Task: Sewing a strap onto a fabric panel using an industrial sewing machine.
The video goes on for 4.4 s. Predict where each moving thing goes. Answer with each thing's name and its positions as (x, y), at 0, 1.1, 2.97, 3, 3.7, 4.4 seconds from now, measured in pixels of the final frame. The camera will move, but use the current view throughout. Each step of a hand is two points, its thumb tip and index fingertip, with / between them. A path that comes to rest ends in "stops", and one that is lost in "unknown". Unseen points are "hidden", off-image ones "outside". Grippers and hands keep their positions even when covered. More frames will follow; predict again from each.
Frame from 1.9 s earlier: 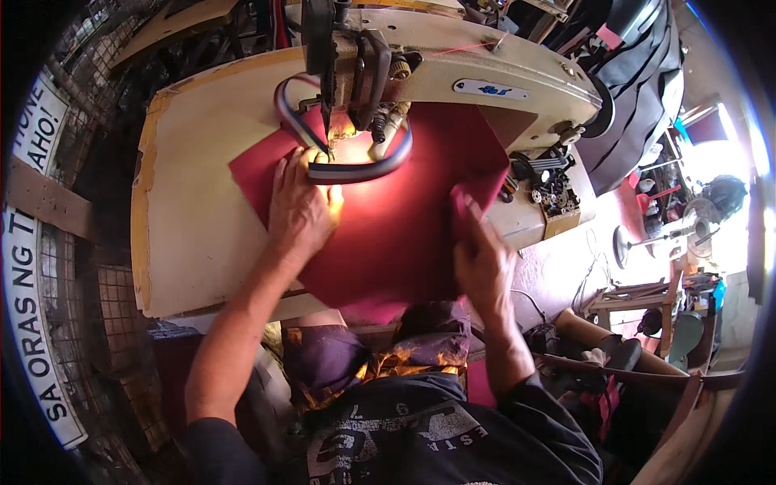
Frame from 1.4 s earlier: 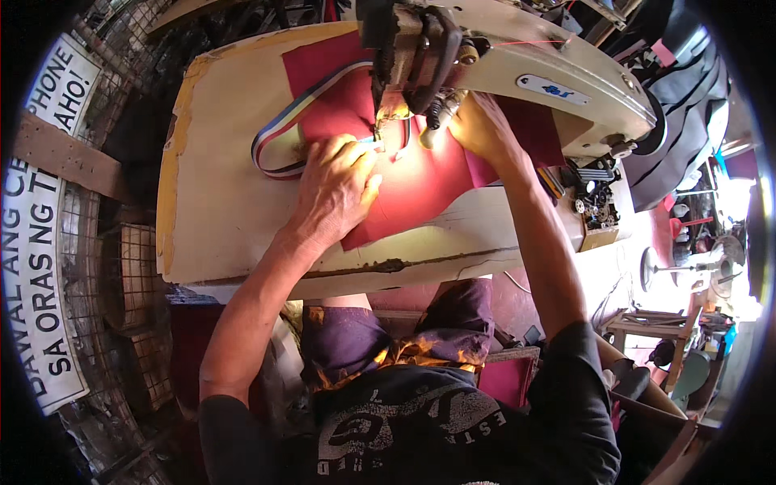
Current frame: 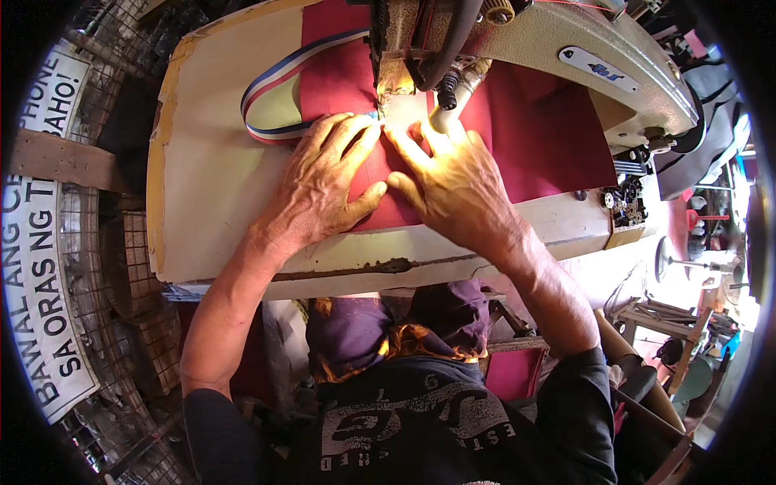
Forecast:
crimson fabric panel: (449, 127) (439, 126) (429, 127) (430, 127) (435, 128) (425, 113)
red, white and blue striped strap: (249, 109) (250, 101) (246, 98) (247, 98) (279, 124) (291, 119)
sewing machine handwheel: (691, 125) (697, 122) (713, 125) (713, 125) (694, 124) (694, 124)
left hand: (379, 187)/(375, 127) (379, 173)/(379, 111) (382, 172)/(374, 105) (382, 172)/(374, 106) (366, 47)/(370, 15) (368, 57)/(355, 21)
right hand: (395, 182)/(395, 128) (684, 76)/(685, 55) (697, 134)/(702, 126) (696, 136)/(701, 130) (641, 186)/(649, 182) (529, 162)/(539, 162)

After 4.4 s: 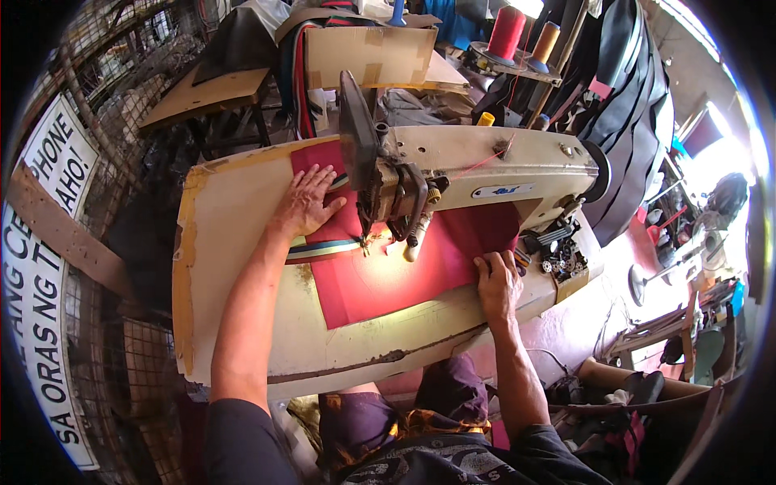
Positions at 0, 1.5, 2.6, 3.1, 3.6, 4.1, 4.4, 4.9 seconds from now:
crimson fabric panel: (394, 242) (319, 239) (321, 237) (324, 233) (314, 230) stops
red, white and blue striped strap: (291, 255) (319, 350) (337, 353) (338, 348) stops
sewing machine handwheel: (597, 172) (597, 172) (597, 172) (597, 172) (616, 162) (620, 161) (620, 158) (613, 163)
left hand: (347, 203)/(333, 170) (359, 296)/(359, 256) (369, 303)/(366, 259) (368, 299)/(364, 256) (362, 291)/(355, 239) stops
right hand: (477, 261)/(485, 258) (391, 260)/(390, 253) (401, 253)/(394, 237) (445, 250)/(441, 227) (608, 133)/(598, 119) (626, 160)/(627, 145) (615, 158)/(614, 138) (603, 189)/(612, 175)

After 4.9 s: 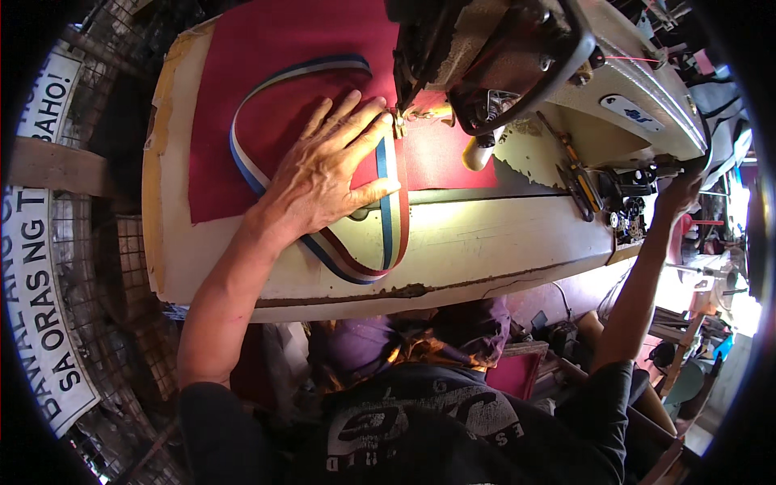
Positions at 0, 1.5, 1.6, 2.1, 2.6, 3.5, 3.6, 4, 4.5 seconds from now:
crimson fabric panel: (330, 97) (321, 212) (323, 210) (315, 204) (315, 204) (319, 196) (314, 192) (315, 182) (312, 186)
red, white and blue striped strap: (333, 261) (432, 291) (434, 288) (435, 279) (430, 282) (433, 293) (434, 291) (437, 276) (440, 268)
left hand: (391, 186)/(386, 114) (375, 182)/(385, 134) (376, 180)/(385, 133) (368, 179)/(390, 132) (369, 178)/(392, 135) (365, 186)/(389, 146) (370, 186)/(390, 145) (368, 175)/(390, 133) (366, 173)/(388, 132)
right hand: (686, 164)/(698, 157) (605, 197)/(626, 180) (604, 197)/(625, 180) (608, 201)/(625, 186) (606, 201)/(612, 187) (430, 202)/(429, 168) (423, 197)/(421, 162) (444, 205)/(441, 164) (701, 82)/(704, 80)

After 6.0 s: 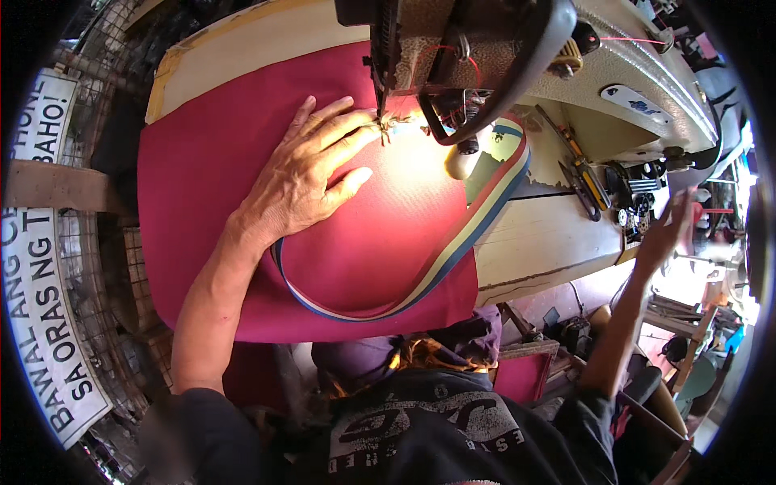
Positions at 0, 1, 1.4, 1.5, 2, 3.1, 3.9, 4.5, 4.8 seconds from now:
crimson fabric panel: (309, 200) (309, 199) (307, 205) (307, 205) (306, 166) (295, 151) (298, 158) stops
red, white and blue striped strap: (436, 273) (439, 272) (439, 271) (441, 270) (400, 221) (418, 169) (512, 213) (514, 223) (541, 218)
sewing machine handwheel: (713, 143) (713, 143) (709, 131) (711, 132) (711, 134) (718, 161) stops
left hand: (362, 171)/(375, 132) (361, 173)/(377, 128) (368, 163)/(373, 119) (370, 159)/(372, 122) (357, 88)/(367, 63) (278, 209)/(293, 183) (336, 264)/(308, 220) (326, 251)/(328, 232) (348, 219)/(357, 209)
right hand: (668, 190)/(682, 179) (701, 158)/(717, 142) (705, 102)/(702, 90) (711, 137)/(708, 129) (704, 102)/(696, 82) (442, 187)/(426, 166) (555, 224)/(567, 184) (405, 282)/(395, 263) (414, 277)/(412, 255)

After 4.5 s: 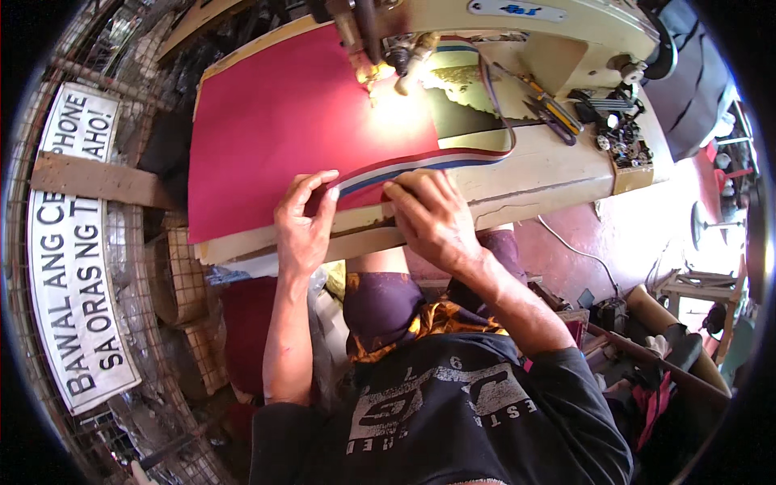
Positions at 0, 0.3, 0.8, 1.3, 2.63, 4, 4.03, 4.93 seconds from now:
red, white and blue striped strap: (491, 155) (516, 150) (494, 152) (493, 103) (504, 100) (484, 121) (484, 121) (479, 126)
left hand: (335, 188)/(335, 172) (349, 160)/(355, 153) (349, 171)/(354, 164) (355, 192)/(358, 178) (345, 156)/(357, 144) (345, 173)/(356, 152) (344, 173)/(355, 153) (336, 178)/(343, 159)
right hand: (402, 212)/(387, 188) (410, 210)/(400, 181) (489, 101)/(504, 82) (514, 42)/(495, 36) (429, 159)/(404, 132) (403, 184)/(385, 156) (403, 186)/(385, 159) (402, 180)/(398, 175)

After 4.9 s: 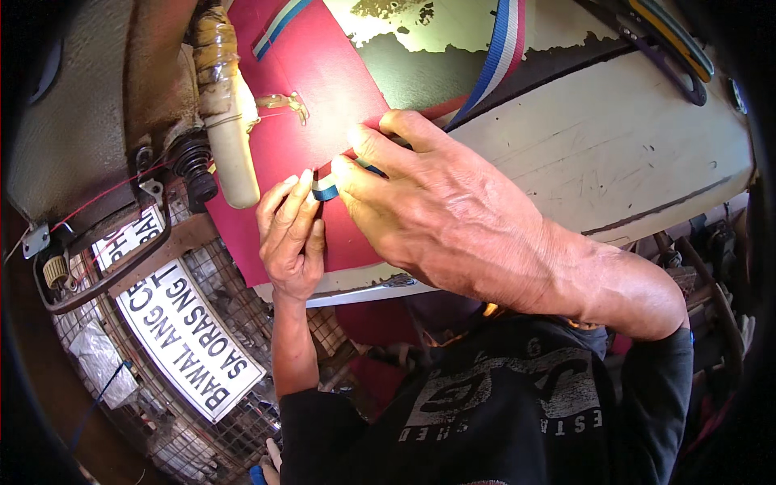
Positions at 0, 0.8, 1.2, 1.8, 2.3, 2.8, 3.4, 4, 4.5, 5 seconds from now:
crimson fabric panel: (303, 139) (303, 139) (303, 139) (304, 145) (300, 142) (309, 140) (316, 145) (324, 152) stops
red, white and blue striped strap: (500, 67) (497, 67) (517, 45) outside outside outside outside outside outside outside
left hand: (326, 215)/(321, 191) (324, 213)/(321, 186) (322, 210)/(327, 184) (335, 197)/(330, 170) (347, 174)/(329, 165) (318, 126)/(328, 127) (316, 123)/(307, 114) (306, 126)/(305, 120) (316, 128)/(314, 117) (326, 149)/(322, 134)
right hand: (388, 222)/(388, 204) (398, 223)/(402, 207) (397, 214)/(369, 185) (390, 187)/(350, 166) (366, 161)/(351, 155) (381, 81)/(375, 65) (377, 117)/(353, 96) (353, 129)/(337, 105) (372, 114)/(351, 105) (381, 112)/(358, 97)

